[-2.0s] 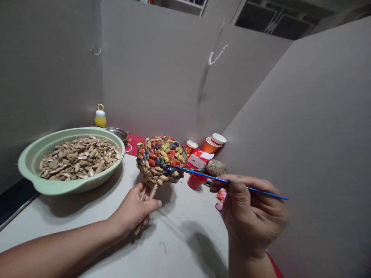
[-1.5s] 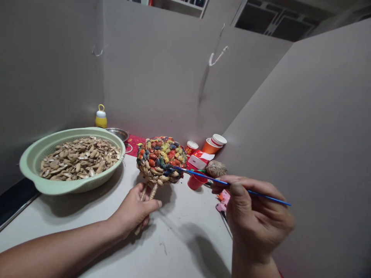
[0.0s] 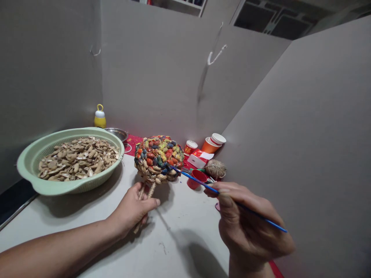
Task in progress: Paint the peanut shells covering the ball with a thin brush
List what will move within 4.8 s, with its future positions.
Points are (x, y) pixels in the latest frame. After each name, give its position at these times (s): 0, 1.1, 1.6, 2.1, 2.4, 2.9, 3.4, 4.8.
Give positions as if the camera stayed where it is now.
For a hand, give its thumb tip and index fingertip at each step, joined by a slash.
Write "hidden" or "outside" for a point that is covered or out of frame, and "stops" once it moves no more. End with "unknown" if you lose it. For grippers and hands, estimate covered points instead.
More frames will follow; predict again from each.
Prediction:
thin blue paintbrush: (230, 199) (237, 217) (213, 204) (220, 193) (224, 189) (222, 187) (225, 186) (231, 191)
left hand: (161, 199)/(152, 189) (161, 199)/(152, 192) (155, 194)/(150, 185) (153, 198)/(150, 187) (154, 198)/(150, 188) (159, 201)/(153, 192) stops
right hand: (214, 194)/(220, 194) (221, 216)/(227, 216) (201, 204)/(214, 207) (218, 195)/(222, 193) (221, 188)/(223, 187) (218, 187)/(220, 185) (221, 185)/(224, 184) (221, 187)/(225, 188)

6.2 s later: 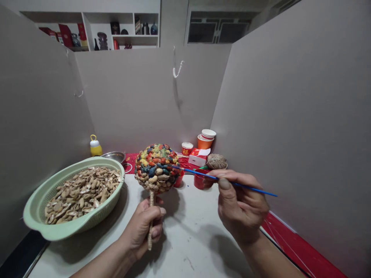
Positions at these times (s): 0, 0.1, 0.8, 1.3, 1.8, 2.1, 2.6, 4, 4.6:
painted peanut-shell ball with twine legs: (157, 169) (155, 169) (147, 166) (136, 160) (137, 161) (138, 162) (137, 161) (141, 167) (145, 169)
thin blue paintbrush: (224, 181) (231, 180) (210, 162) (184, 149) (165, 153) (166, 152) (167, 152) (198, 143) (189, 165)
left hand: (164, 211)/(159, 203) (163, 209)/(157, 203) (160, 203)/(152, 199) (154, 194)/(146, 191) (155, 192)/(146, 192) (154, 192)/(146, 192) (155, 193)/(146, 192) (156, 195)/(148, 199) (159, 201)/(151, 202)
right hand: (217, 180)/(220, 179) (227, 179)/(231, 178) (208, 158)/(209, 161) (183, 144)/(184, 144) (160, 151)/(162, 148) unknown

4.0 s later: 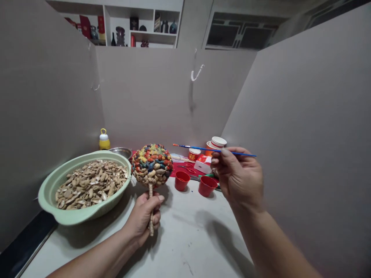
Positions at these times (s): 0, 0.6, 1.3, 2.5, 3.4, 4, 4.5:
thin blue paintbrush: (214, 151) (205, 171) (206, 173) (206, 175) (208, 180) (213, 178) (213, 191)
left hand: (165, 196)/(155, 198) (168, 202)/(158, 201) stops
right hand: (222, 150)/(225, 152) (207, 167)/(212, 171) (205, 171)/(210, 173) (203, 174)/(207, 176) (202, 177)/(208, 181) (207, 175)/(211, 177) (201, 189)/(205, 190)

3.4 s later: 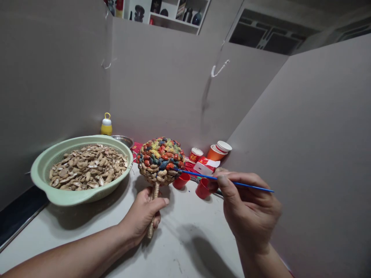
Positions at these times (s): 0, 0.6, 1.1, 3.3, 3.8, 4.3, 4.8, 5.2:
painted peanut-shell ball with twine legs: (161, 161) (160, 162) (161, 161) (166, 160) (162, 159) (166, 159) (173, 160) (176, 164)
thin blue paintbrush: (225, 181) (230, 180) (228, 194) hidden (262, 224) (274, 224) (274, 217) (275, 216)
left hand: (170, 199)/(160, 195) (170, 198)/(160, 195) (171, 199)/(160, 196) (174, 203)/(162, 189) (172, 199)/(158, 186) (174, 200)/(160, 192) (175, 211)/(165, 195) (173, 213)/(172, 199)
right hand: (219, 177)/(223, 182) (224, 176)/(227, 179) (212, 189)/(221, 192) unknown

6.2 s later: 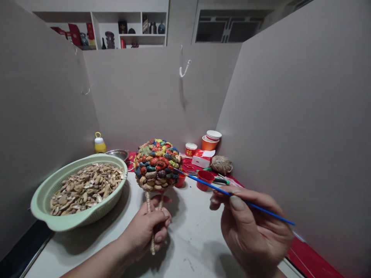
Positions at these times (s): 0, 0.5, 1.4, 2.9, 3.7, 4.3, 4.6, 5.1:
thin blue paintbrush: (232, 196) (226, 204) (225, 204) (247, 191) (242, 193) (228, 199) (225, 200) (225, 201)
left hand: (173, 212)/(169, 201) (168, 211)/(163, 201) (169, 209)/(164, 202) (174, 209)/(173, 206) (176, 212)/(170, 213) (176, 213)/(169, 217) (168, 199)/(169, 216) (161, 194)/(166, 211)
right hand: (230, 197)/(233, 195) (219, 206)/(223, 201) (216, 205)/(219, 201) (246, 192)/(249, 191) (246, 194)/(247, 192) (227, 198)/(229, 197) (224, 199)/(226, 198) (223, 200)/(226, 198)

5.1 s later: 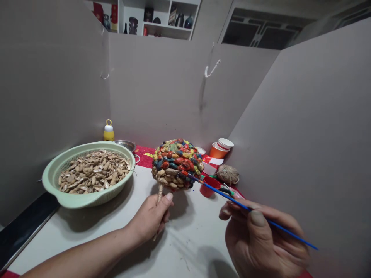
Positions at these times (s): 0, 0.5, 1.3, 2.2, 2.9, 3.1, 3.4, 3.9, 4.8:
painted peanut-shell ball with twine legs: (177, 164) (177, 162) (169, 155) (172, 156) (165, 153) (163, 151) (166, 154) (160, 157) (160, 160)
thin blue paintbrush: (252, 211) (259, 216) (264, 220) (262, 219) (261, 220) (261, 220) (261, 219) (217, 212) (209, 215)
left hand: (174, 190)/(172, 208) (178, 195)/(171, 201) (178, 196)/(159, 190) (174, 191)/(161, 192) (171, 187)/(171, 197) (163, 180)/(169, 196) (160, 180)/(171, 202) (167, 185)/(173, 196) (169, 187)/(175, 200)
right hand: (251, 209)/(253, 208) (260, 216)/(263, 216) (270, 224)/(274, 223) (269, 225)/(272, 223) (267, 224)/(270, 222) (267, 224)/(270, 222) (265, 222)/(267, 220) (223, 231)/(232, 228) (206, 220)/(211, 218)

